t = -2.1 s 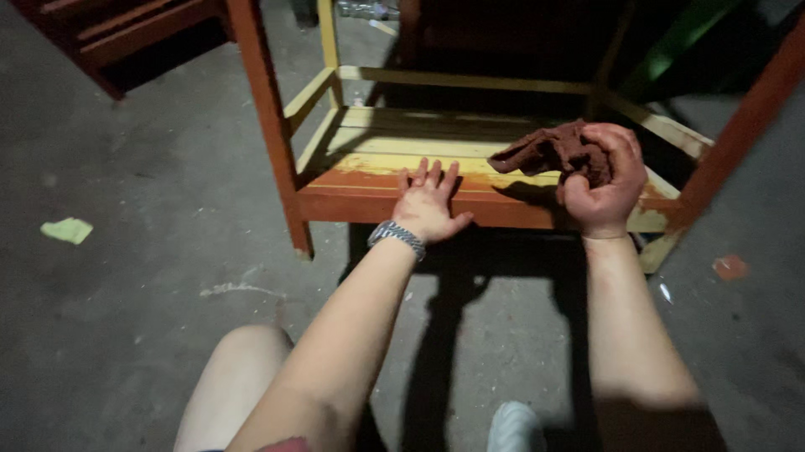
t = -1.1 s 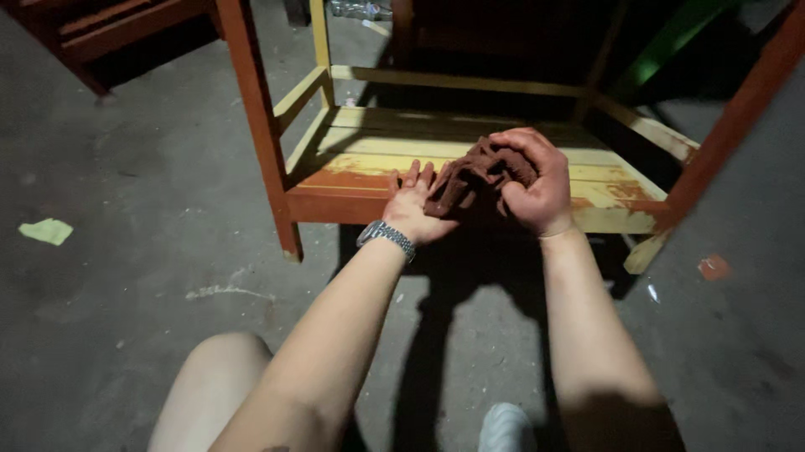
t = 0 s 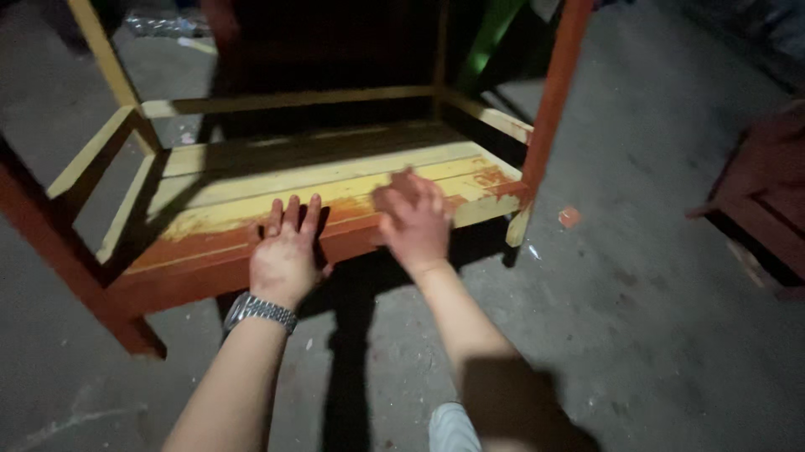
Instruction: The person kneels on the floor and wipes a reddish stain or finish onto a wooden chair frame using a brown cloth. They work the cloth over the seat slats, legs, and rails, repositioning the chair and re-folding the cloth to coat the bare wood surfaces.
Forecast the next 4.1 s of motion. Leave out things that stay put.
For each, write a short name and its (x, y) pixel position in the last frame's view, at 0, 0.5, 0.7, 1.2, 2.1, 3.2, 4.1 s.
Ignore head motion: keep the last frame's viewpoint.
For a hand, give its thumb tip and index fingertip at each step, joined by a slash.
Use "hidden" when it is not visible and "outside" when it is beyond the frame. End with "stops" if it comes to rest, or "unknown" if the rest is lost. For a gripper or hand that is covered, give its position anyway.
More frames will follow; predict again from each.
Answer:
brown cloth: (398, 198) (426, 225) (376, 231) (403, 226) (504, 197) (506, 200) (542, 150)
left hand: (332, 270)/(316, 196) (327, 266)/(316, 203) (317, 260)/(314, 202) (324, 285)/(327, 202) (323, 288)/(323, 200) (320, 283)/(318, 200) (333, 262)/(317, 186)
right hand: (390, 218)/(394, 193) (381, 220)/(432, 204) (329, 239)/(379, 210) (365, 229)/(406, 205) (512, 185)/(548, 181) (501, 197)/(535, 202) (551, 144)/(572, 124)

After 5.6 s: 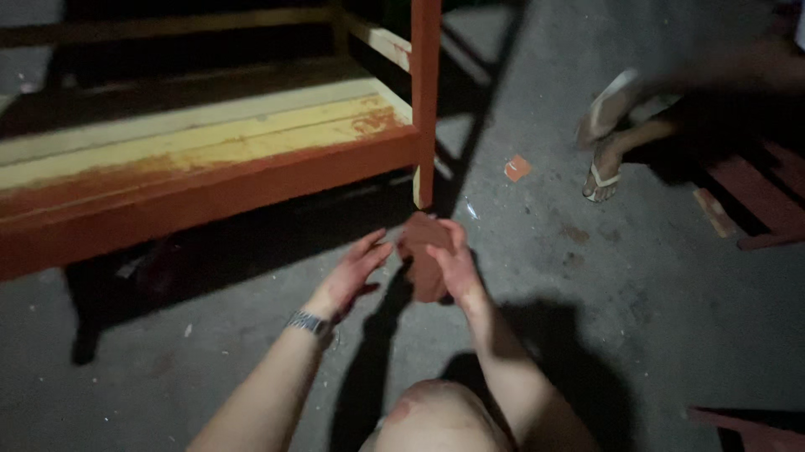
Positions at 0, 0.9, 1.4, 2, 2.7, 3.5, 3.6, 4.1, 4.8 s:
brown cloth: (424, 255) (429, 264) (448, 175) (432, 170) (438, 183) (442, 184) (453, 202) (430, 187) (448, 215)
left hand: (388, 245)/(387, 233) (396, 192)/(405, 192) (433, 176)/(413, 157) (437, 184)/(412, 173) (426, 186)/(411, 165) (448, 211)/(435, 189) (446, 218)/(434, 195) (427, 205)/(417, 194) (420, 218)/(402, 188)
right hand: (428, 246)/(435, 219) (457, 243)/(440, 229) (476, 153)/(475, 140) (432, 146)/(431, 139) (454, 171)/(447, 165) (451, 181)/(452, 174) (463, 189)/(457, 182) (441, 183)/(440, 181) (461, 183)/(461, 165)

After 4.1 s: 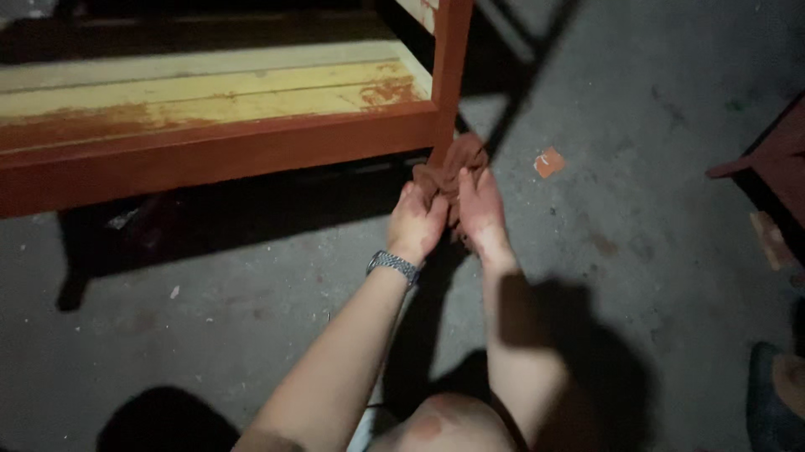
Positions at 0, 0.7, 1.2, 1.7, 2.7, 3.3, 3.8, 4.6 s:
brown cloth: (452, 176) (466, 211) (448, 163) (471, 176) (201, 103) outside outside outside
left hand: (445, 196)/(435, 181) (434, 211)/(418, 173) (440, 204)/(431, 160) (346, 214)/(351, 190) (1, 242)/(43, 221) outside outside outside
right hand: (464, 172)/(464, 169) (487, 176)/(491, 155) (415, 170)/(463, 142) (458, 164)/(497, 149) (233, 176)/(186, 93) outside (12, 183)/outside outside

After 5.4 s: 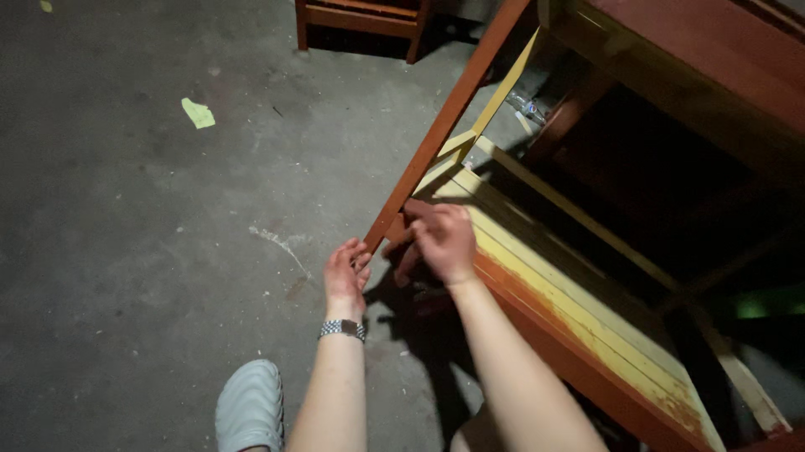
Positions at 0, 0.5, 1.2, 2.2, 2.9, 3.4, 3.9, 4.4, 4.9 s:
brown cloth: (409, 241) (429, 152) (374, 304) (380, 262) (380, 277) (365, 249) (367, 254) (367, 268) (368, 283)
left hand: (348, 234)/(356, 225) (318, 238)/(325, 227) (353, 254)/(368, 252) (375, 254)/(350, 222) (364, 243)/(331, 221) (360, 243)/(346, 218) (366, 250)/(359, 228) (344, 252)/(338, 231) (350, 265)/(354, 246)
right hand: (420, 221)/(431, 210) (407, 181)/(451, 159) (392, 289)/(390, 267) (390, 282)/(397, 274) (405, 291)/(412, 271) (375, 247)/(392, 238) (366, 263)/(389, 253) (378, 269)/(402, 255) (376, 294)/(391, 262)

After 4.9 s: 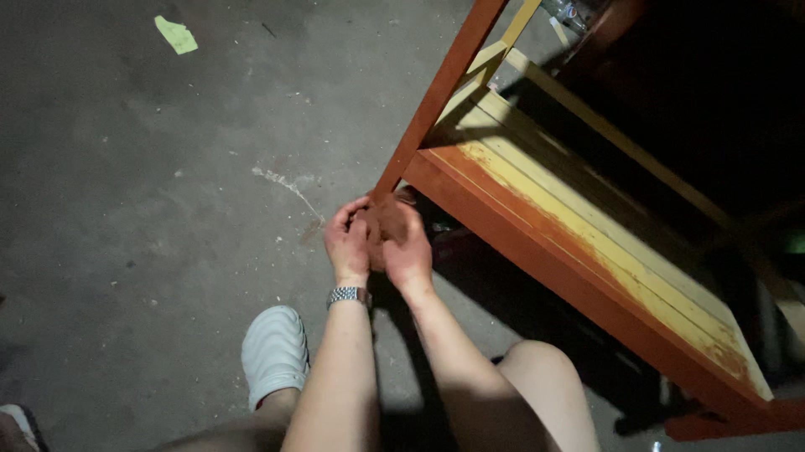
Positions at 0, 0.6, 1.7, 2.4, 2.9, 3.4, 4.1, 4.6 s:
brown cloth: (385, 226) (358, 237) (521, 220) (460, 171) (447, 157) (456, 142) (476, 132) (455, 152)
left hand: (363, 207)/(367, 185) (338, 218)/(340, 204) (500, 200)/(519, 169) (472, 210)/(441, 156) (452, 217)/(433, 168) (417, 161)/(388, 140) (413, 152)/(394, 138) (409, 157)/(392, 143)
right hand: (394, 237)/(409, 201) (354, 232)/(368, 214) (499, 236)/(530, 189) (454, 180)/(453, 154) (436, 136)/(444, 127) (441, 136)/(450, 133) (423, 123)/(431, 109) (461, 147)/(444, 138)

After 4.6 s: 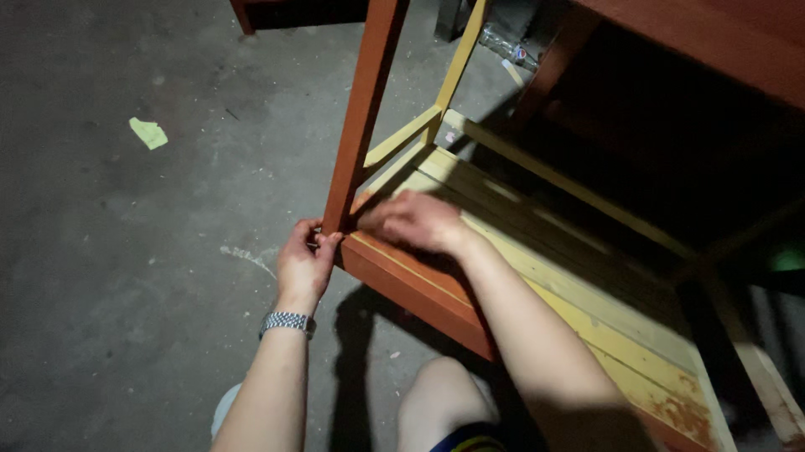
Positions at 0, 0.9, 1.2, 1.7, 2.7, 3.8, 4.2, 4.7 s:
brown cloth: (384, 223) (413, 199) (402, 213) (390, 152) (386, 168) (397, 176) (405, 219) (380, 201)
right hand: (387, 219)/(373, 210) (375, 201)/(382, 196) (383, 210)/(372, 202) (385, 181)/(382, 150) (398, 133)/(407, 119) (400, 157)/(396, 122) (415, 224)/(406, 191) (379, 216)/(397, 212)

